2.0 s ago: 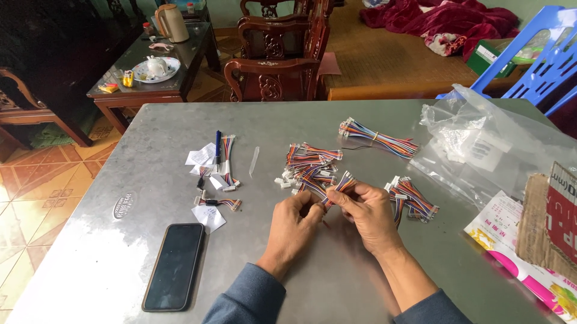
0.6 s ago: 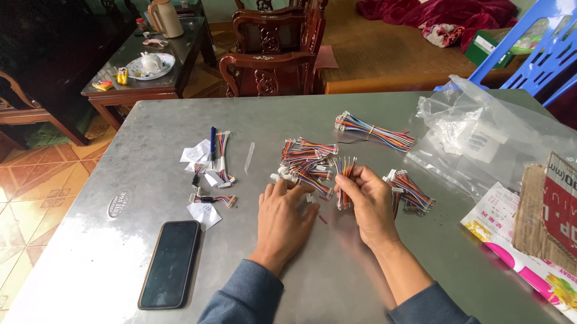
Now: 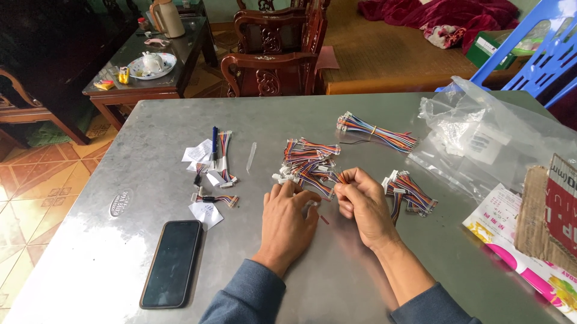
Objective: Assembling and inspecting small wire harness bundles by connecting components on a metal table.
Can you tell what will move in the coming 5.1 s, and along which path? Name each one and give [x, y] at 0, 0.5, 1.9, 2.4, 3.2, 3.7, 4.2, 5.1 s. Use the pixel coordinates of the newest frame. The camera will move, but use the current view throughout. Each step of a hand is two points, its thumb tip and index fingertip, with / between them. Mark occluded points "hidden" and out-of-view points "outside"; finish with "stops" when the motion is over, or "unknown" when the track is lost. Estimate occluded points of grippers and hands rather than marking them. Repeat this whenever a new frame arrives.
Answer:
multicolored wire harness: [341, 183] [340, 183] [332, 189] [328, 187] [330, 189] [329, 190] [332, 186] [339, 185]
left hand: [313, 210]/[316, 203] [315, 200]/[313, 197] [313, 188]/[319, 177] [312, 190]/[318, 177] [308, 195]/[317, 181] [312, 197]/[320, 183] [312, 189]/[317, 183] [314, 193]/[319, 178]
right hand: [338, 187]/[338, 186] [334, 187]/[333, 185] [324, 197]/[328, 197] [321, 197]/[326, 196] [319, 200]/[322, 198] [320, 201]/[322, 197] [325, 194]/[327, 192] [324, 195]/[331, 196]

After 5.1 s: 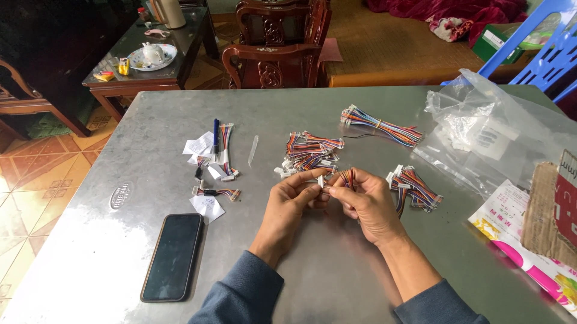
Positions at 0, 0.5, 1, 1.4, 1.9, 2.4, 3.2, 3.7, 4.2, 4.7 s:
left hand: [318, 187]/[323, 172] [319, 188]/[323, 173] [318, 189]/[322, 173] [322, 184]/[325, 177] [322, 189]/[325, 176] [321, 190]/[325, 174] [320, 189]/[325, 174] [317, 191]/[324, 178] [324, 183]/[328, 183] [320, 188]/[326, 175]

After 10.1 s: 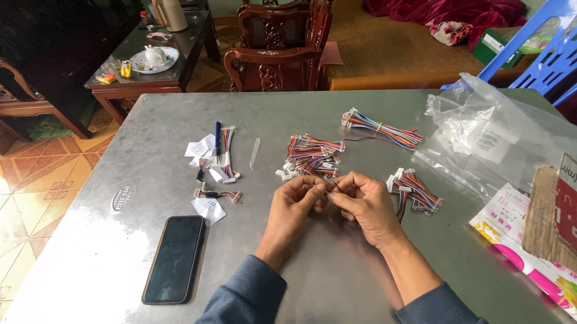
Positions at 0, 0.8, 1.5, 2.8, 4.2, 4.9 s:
multicolored wire harness: [335, 188] [335, 187] [334, 190] [336, 191] [344, 204] [347, 206]

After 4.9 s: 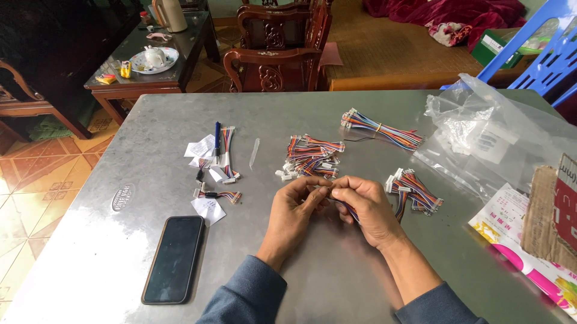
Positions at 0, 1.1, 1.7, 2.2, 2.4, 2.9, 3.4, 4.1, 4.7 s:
multicolored wire harness: [346, 206] [335, 193] [334, 193] [333, 196] [332, 196] [333, 195] [371, 188] [400, 190] [400, 190]
small white connector housing: hidden [323, 190] [324, 190] [324, 192] [324, 192] [326, 192] [359, 182] [395, 172] [395, 172]
multicolored wire harness: hidden hidden hidden hidden hidden hidden [321, 181] [323, 182] [333, 175]
left hand: [326, 189]/[329, 183] [322, 189]/[327, 181] [323, 191]/[327, 183] [324, 193]/[328, 186] [324, 193]/[328, 185] [322, 193]/[329, 184] [287, 190]/[291, 178] [304, 197]/[311, 183] [319, 192]/[322, 197]
right hand: [333, 191]/[330, 196] [331, 194]/[340, 194] [329, 195]/[338, 194] [333, 196]/[340, 198] [333, 198]/[340, 199] [332, 197]/[338, 197] [364, 188]/[369, 192] [336, 194]/[331, 180] [328, 186]/[329, 191]

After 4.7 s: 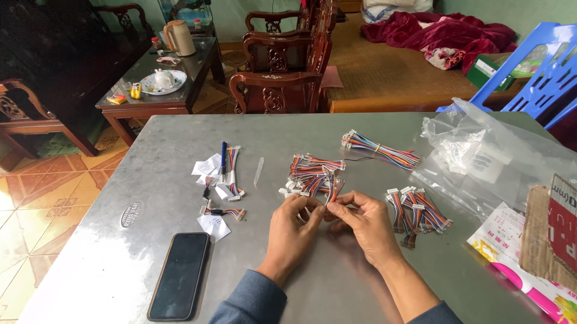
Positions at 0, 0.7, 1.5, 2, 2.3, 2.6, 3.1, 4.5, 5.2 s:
multicolored wire harness: [334, 194] [347, 200] [352, 194] [350, 199] [346, 200] [341, 200] [346, 201] [338, 206] [336, 202]
left hand: [321, 210]/[323, 216] [312, 214]/[313, 210] [318, 212]/[318, 208] [322, 211]/[325, 203] [322, 213]/[324, 202] [327, 210]/[323, 201] [326, 209]/[331, 203] [321, 207]/[325, 201] [320, 209]/[325, 200]
right hand: [329, 204]/[330, 210] [344, 190]/[346, 192] [340, 201]/[342, 200] [337, 208]/[341, 206] [333, 209]/[339, 208] [331, 210]/[336, 208] [336, 208]/[340, 207] [333, 219]/[335, 214] [331, 210]/[335, 211]

